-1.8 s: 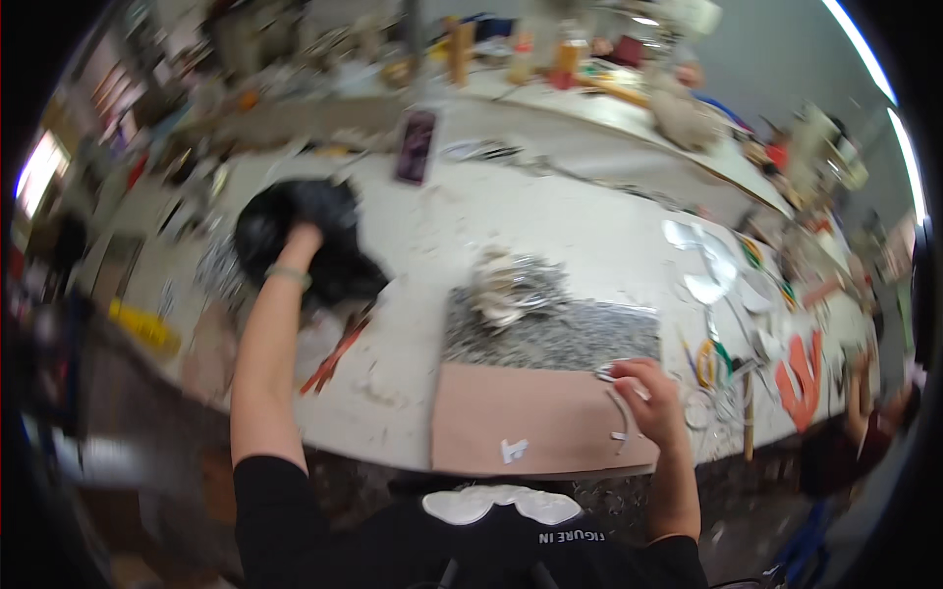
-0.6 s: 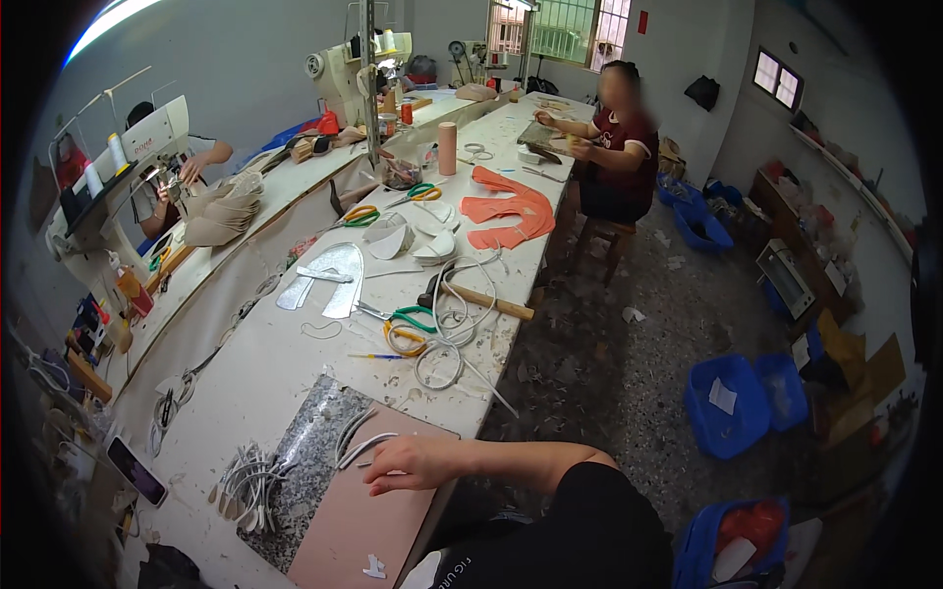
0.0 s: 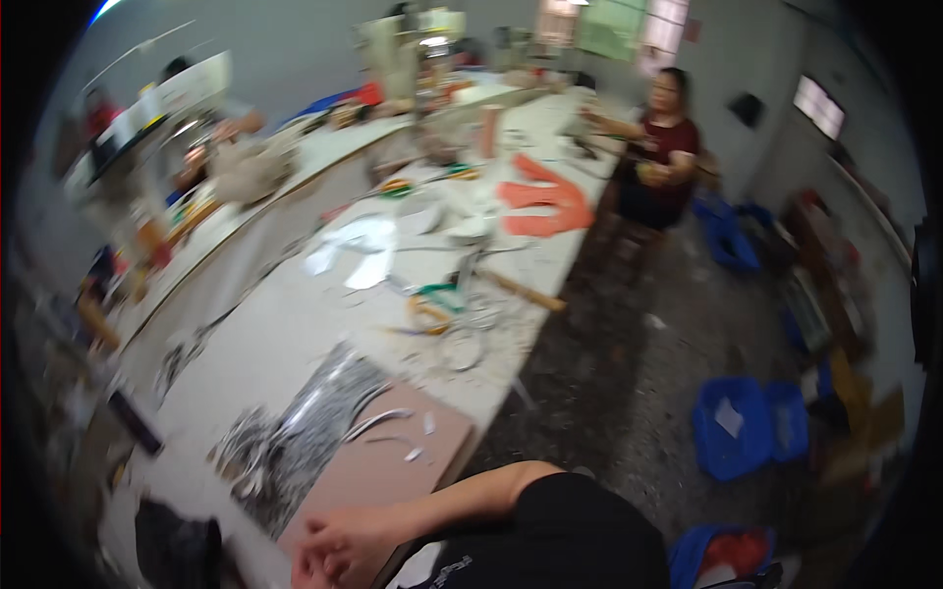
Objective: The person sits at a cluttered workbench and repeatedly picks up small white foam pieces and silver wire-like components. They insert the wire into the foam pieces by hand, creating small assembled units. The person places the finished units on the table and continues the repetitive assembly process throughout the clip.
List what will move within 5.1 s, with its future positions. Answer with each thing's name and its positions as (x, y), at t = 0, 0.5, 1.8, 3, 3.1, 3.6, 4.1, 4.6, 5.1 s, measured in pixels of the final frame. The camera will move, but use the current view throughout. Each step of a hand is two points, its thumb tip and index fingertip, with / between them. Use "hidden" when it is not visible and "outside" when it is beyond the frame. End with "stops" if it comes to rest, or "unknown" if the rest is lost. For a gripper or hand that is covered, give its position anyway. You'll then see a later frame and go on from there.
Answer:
curved silver strip: hidden (378, 420) (360, 452) (328, 551) (329, 553) (355, 532) (347, 523) (330, 523) (332, 525)
thin beige oval piece: hidden hidden outside (316, 542) (317, 542) (337, 540) (329, 537) (334, 541) (338, 542)
white oval foam piece: hidden (323, 550) (308, 532) stops
left hand: (317, 533)/(319, 526) (309, 546)/(314, 542) (308, 553)/(290, 546) (316, 552)/(320, 540) (320, 552)/(321, 541) (326, 544)/(332, 537) (325, 548)/(313, 534) (334, 551)/(327, 539) (337, 550)/(330, 541)
right hand: (335, 562)/(303, 548) (335, 543)/(322, 535) (366, 456)/(366, 449) (336, 540)/(309, 537) (332, 540)/(310, 537) (354, 533)/(338, 523) (346, 527)/(331, 510) (346, 528)/(330, 519) (345, 534)/(336, 524)

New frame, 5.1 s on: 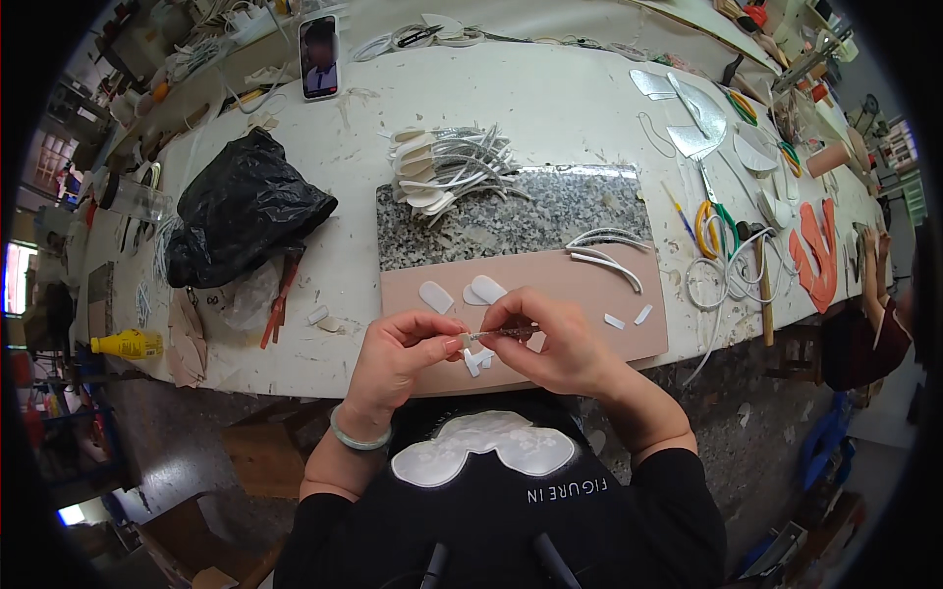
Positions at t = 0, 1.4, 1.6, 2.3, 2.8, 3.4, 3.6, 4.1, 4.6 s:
curved silver strip: (505, 333) (524, 331) (514, 336) (514, 324) (511, 331) (505, 331) (503, 333) (476, 316) (425, 130)
thin beige oval piece: (466, 340) (467, 339) (465, 358) (462, 346) (463, 344) (456, 339) (457, 341) (431, 319) hidden
white oval foam piece: (436, 296) (427, 279) (451, 306) (460, 337) (458, 339) (452, 332) (451, 334) (432, 315) hidden
left hand: (450, 344)/(453, 329) (436, 288)/(438, 273) (435, 291)/(454, 287) (443, 330)/(472, 318) (460, 347)/(471, 327) (459, 339)/(465, 320) (461, 343)/(468, 325) (428, 329)/(439, 308) (415, 185)/(370, 135)
right hand: (489, 343)/(493, 327) (501, 345)/(497, 329) (505, 347)/(497, 333) (503, 340)/(504, 328) (499, 344)/(500, 332) (493, 341)/(495, 332) (489, 344)/(490, 334) (481, 324)/(476, 309) (445, 127)/(439, 119)

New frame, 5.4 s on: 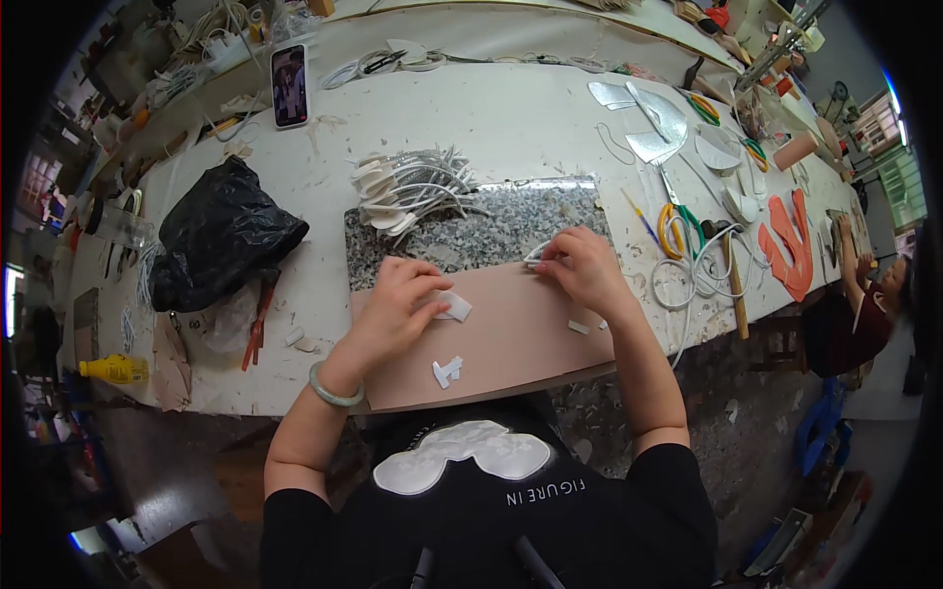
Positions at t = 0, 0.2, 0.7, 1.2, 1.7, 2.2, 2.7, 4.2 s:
curved silver strip: (542, 264) (548, 269) (493, 293) (465, 333) (437, 341) (437, 352) (438, 356) (479, 356)
thin beige oval piece: (293, 337) (293, 337) (293, 337) (292, 333) (291, 330) (291, 326) (293, 327) (420, 341)
left hand: (445, 308)/(447, 283) (450, 317)/(452, 294) (427, 313)/(423, 301) (335, 326)/(324, 315) (302, 332)/(290, 327) (299, 332)/(288, 325) (305, 330)/(291, 329) (403, 350)/(413, 348)
right hand: (543, 267)/(551, 257) (540, 254)/(545, 243) (484, 302)/(480, 281) (495, 320)/(460, 309) (462, 329)/(438, 320) (457, 345)/(435, 336) (456, 348)/(435, 339) (464, 349)/(442, 328)

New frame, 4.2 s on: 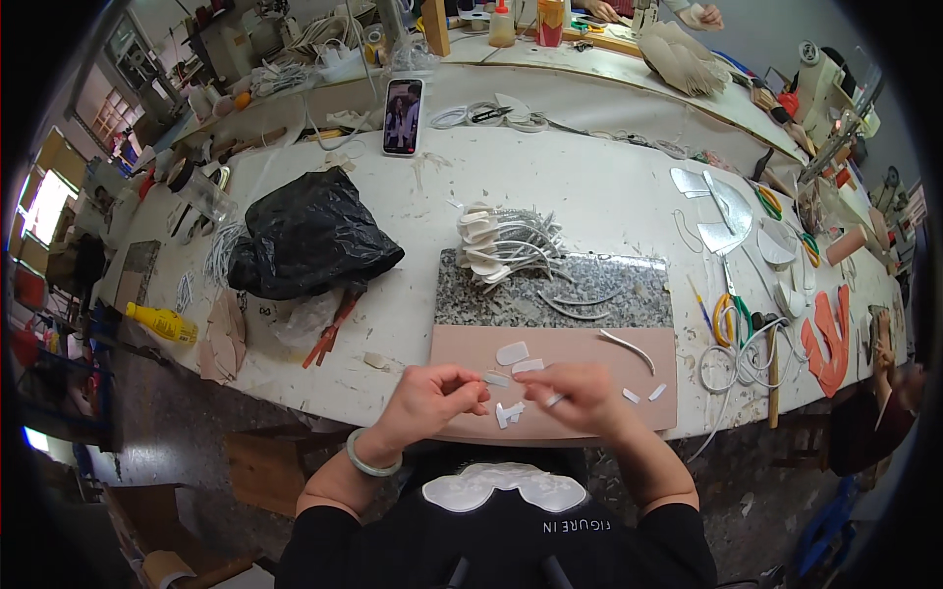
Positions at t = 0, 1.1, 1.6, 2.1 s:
curved silver strip: (554, 401) (546, 422) (556, 392) (528, 395)
left hand: (476, 385)/(484, 385) (489, 386)/(493, 387) (477, 382)/(483, 365) (485, 392)/(489, 382)
right hand: (531, 395)/(517, 373) (524, 405)/(515, 393) (529, 390)/(527, 345) (521, 401)/(520, 390)

